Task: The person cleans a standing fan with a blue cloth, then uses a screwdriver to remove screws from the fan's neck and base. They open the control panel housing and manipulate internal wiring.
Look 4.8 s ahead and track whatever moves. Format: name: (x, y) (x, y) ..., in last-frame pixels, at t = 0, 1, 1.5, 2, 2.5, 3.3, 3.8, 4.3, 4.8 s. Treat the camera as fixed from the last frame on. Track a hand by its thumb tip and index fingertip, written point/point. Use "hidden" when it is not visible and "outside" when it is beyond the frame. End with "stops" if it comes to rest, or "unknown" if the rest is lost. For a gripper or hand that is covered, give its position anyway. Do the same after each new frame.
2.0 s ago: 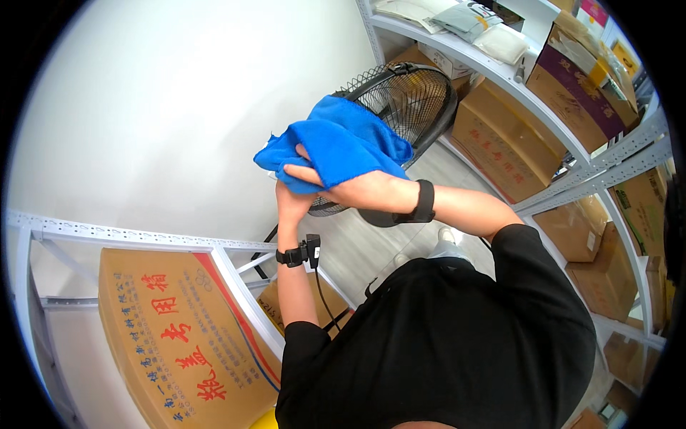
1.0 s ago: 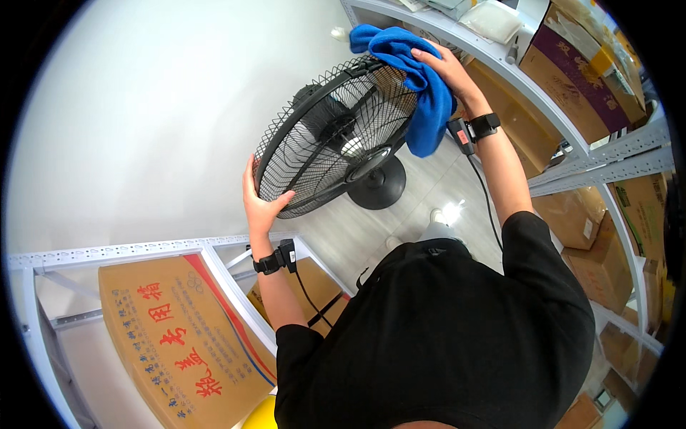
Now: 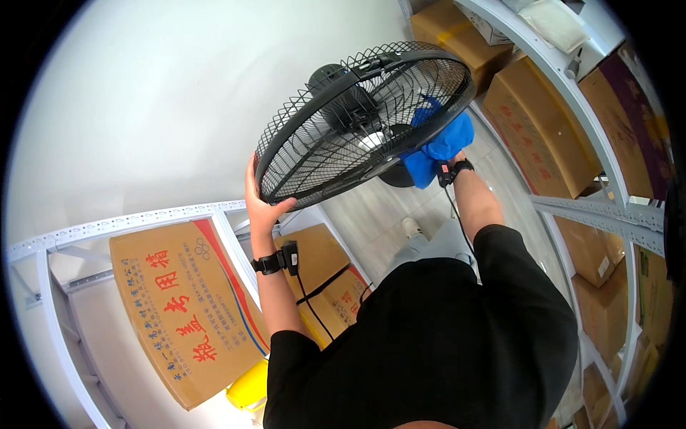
blue cloth: (439, 142) (440, 175) (446, 164) (456, 145) (474, 106) (260, 164) (297, 181) (313, 195) (310, 226)
black standing fan: (364, 129) (359, 132) (357, 135) (354, 136) (317, 162) (342, 141) (350, 138) (357, 132) (339, 115)
left hand: (297, 198)/(255, 152) (308, 206)/(261, 172) (306, 198)/(266, 168) (303, 196)/(260, 162) (291, 216)/(266, 200) (263, 181)/(267, 176) (277, 174)/(292, 161) (279, 191)/(292, 176) (290, 231)/(298, 220)
right hand: (449, 127)/(435, 128) (457, 150)/(447, 147) unknown

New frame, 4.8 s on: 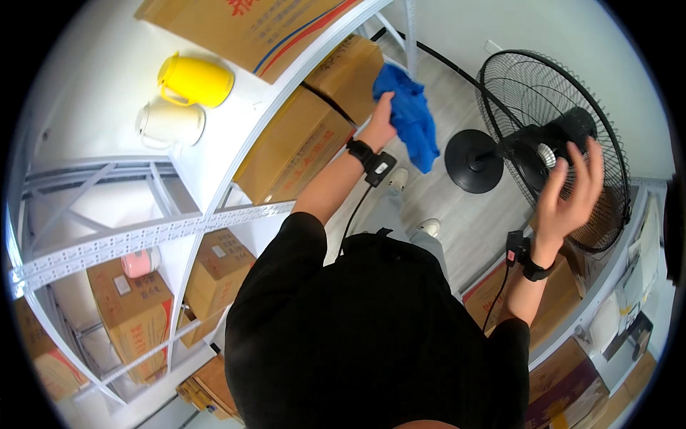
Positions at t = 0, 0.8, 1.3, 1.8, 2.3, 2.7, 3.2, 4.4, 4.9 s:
blue cloth: (409, 113) (293, 111) stops
black standing fan: (541, 150) (541, 150) (541, 150) (528, 130) (487, 130) (477, 135) (500, 132) (495, 126) (477, 96)
left hand: (395, 91)/(407, 93) (326, 98)/(330, 95) (417, 62)/(417, 35) (546, 129)/(554, 57) (513, 122)/(499, 43) (526, 148)/(466, 70) (521, 145)/(471, 81) (491, 33)/(496, 3) outside
right hand: (565, 158)/(572, 144) (477, 191)/(477, 181) (524, 244)/(523, 240) (586, 167)/(584, 152) (528, 129)/(519, 107) (513, 121)/(506, 101) unknown

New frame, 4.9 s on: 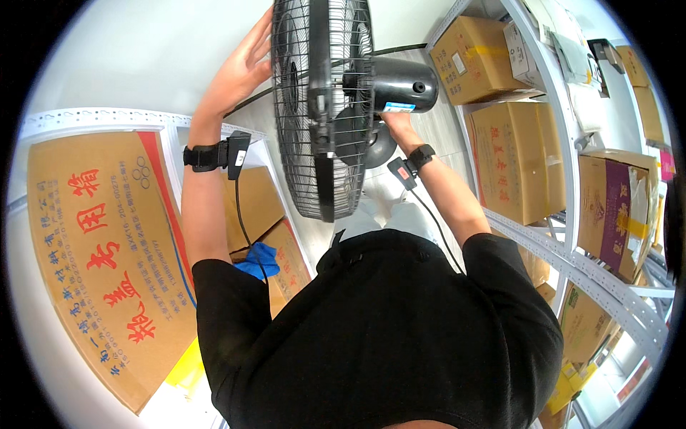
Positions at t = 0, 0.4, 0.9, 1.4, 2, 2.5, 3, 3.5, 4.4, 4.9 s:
black standing fan: (348, 97) (337, 97) (325, 102) (317, 108) (316, 121) (349, 98) (400, 95) (374, 87) (371, 86) (377, 83)
gray and white screwdriver: (581, 135) (581, 135) (581, 135) (581, 135) (581, 135) (581, 135) (581, 135) (581, 135) (572, 137) (488, 151)
left hand: (275, 58)/(273, 16) (246, 82)/(246, 52) (286, 197)/(281, 190) (392, 116)/(357, 106) (382, 118)/(369, 109) (398, 128)/(387, 117) (411, 144)/(409, 126) (412, 146)/(403, 126) (405, 134)/(390, 108) (400, 133)/(390, 112)
right hand: (370, 101)/(380, 87) (369, 111)/(368, 94) (390, 112)/(375, 93) (388, 105)/(372, 96) (388, 102)/(377, 97) (416, 121)/(408, 107) (426, 147)/(426, 137) (501, 110)/(497, 106) (571, 128)/(573, 136) (492, 161)/(488, 149)

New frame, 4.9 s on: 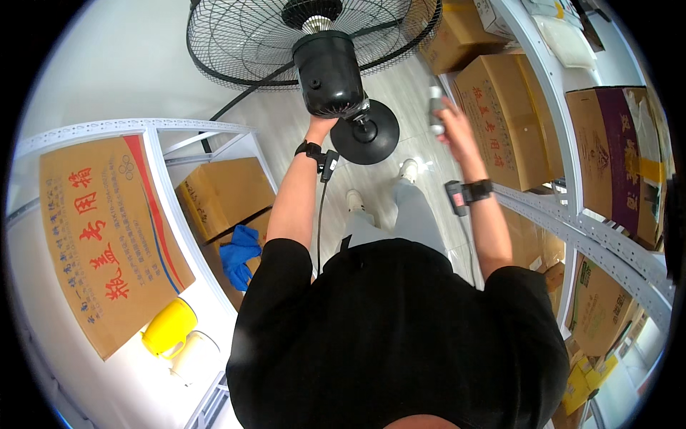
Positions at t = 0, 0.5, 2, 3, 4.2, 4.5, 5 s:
gray and white screwdriver: (435, 102) (409, 114) (393, 146) (373, 167) (350, 162) stops
right hand: (437, 109)/(439, 101) (412, 120)/(403, 120) (391, 161)/(389, 148) (377, 171)/(376, 150) (363, 150)/(367, 134) (361, 146)/(360, 132) (360, 148)/(360, 131)

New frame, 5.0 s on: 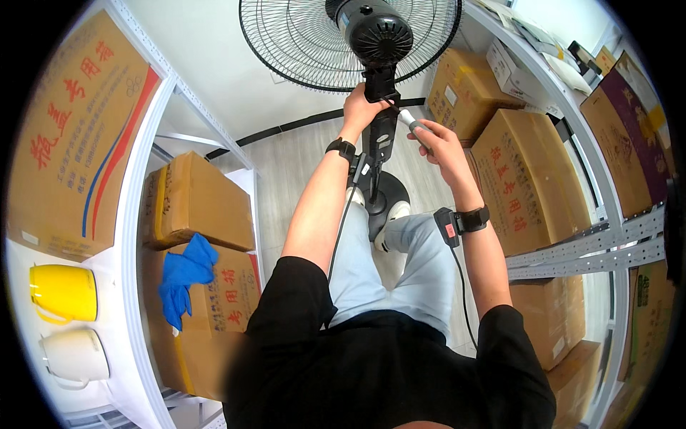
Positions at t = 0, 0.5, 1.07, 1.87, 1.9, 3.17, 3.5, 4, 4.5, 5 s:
black standing fan: (375, 59) (372, 59) (373, 59) (372, 55) (373, 54) (372, 56) (371, 57) (370, 69) (361, 74) (372, 61)
gray and white screwdriver: (408, 119) (409, 119) (408, 120) (401, 128) (401, 130) (403, 127) (412, 128) (417, 147) (404, 149) (408, 133)
left hand: (394, 103)/(374, 89) (393, 103)/(374, 93) (393, 104)/(372, 91) (392, 105)/(372, 92) (392, 105)/(372, 91) (393, 106)/(374, 94) (392, 108)/(372, 96) (393, 122)/(369, 110) (387, 123)/(361, 110) (387, 112)/(364, 102)
right hand: (416, 131)/(413, 122) (416, 140)/(419, 120) (417, 143)/(416, 122) (406, 148)/(412, 132) (405, 149)/(411, 131) (407, 149)/(412, 127) (420, 150)/(420, 126) (426, 169)/(427, 144) (412, 173)/(413, 150) (421, 156)/(415, 133)

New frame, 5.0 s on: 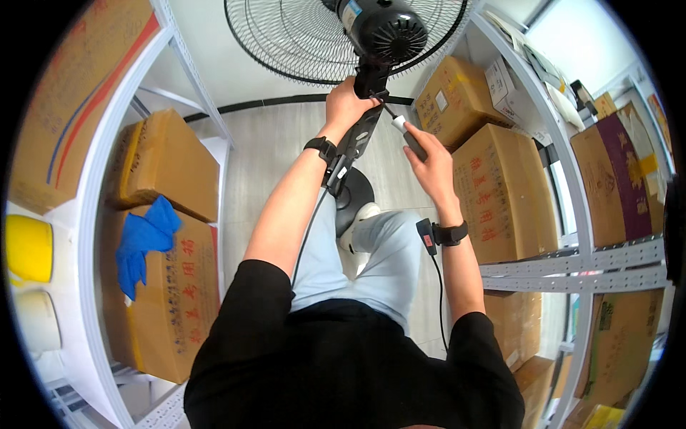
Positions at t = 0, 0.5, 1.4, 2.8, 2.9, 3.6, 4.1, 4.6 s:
gray and white screwdriver: (401, 124) (396, 117) (396, 115) (400, 117) (398, 117) (396, 118) (393, 121) (411, 135)
left hand: (382, 101)/(360, 86) (378, 96)/(358, 85) (365, 96)/(354, 77) (381, 96)/(380, 100) (379, 93)/(378, 98) (378, 90)/(380, 92) (373, 97)/(378, 95) (365, 85)/(374, 93)
right hand: (409, 149)/(408, 125) (403, 143)/(401, 119) (411, 131)/(420, 128) (416, 137)/(426, 128) (413, 139)/(425, 130) (412, 135)/(417, 130) (415, 135)/(416, 131) (424, 157)/(431, 149)

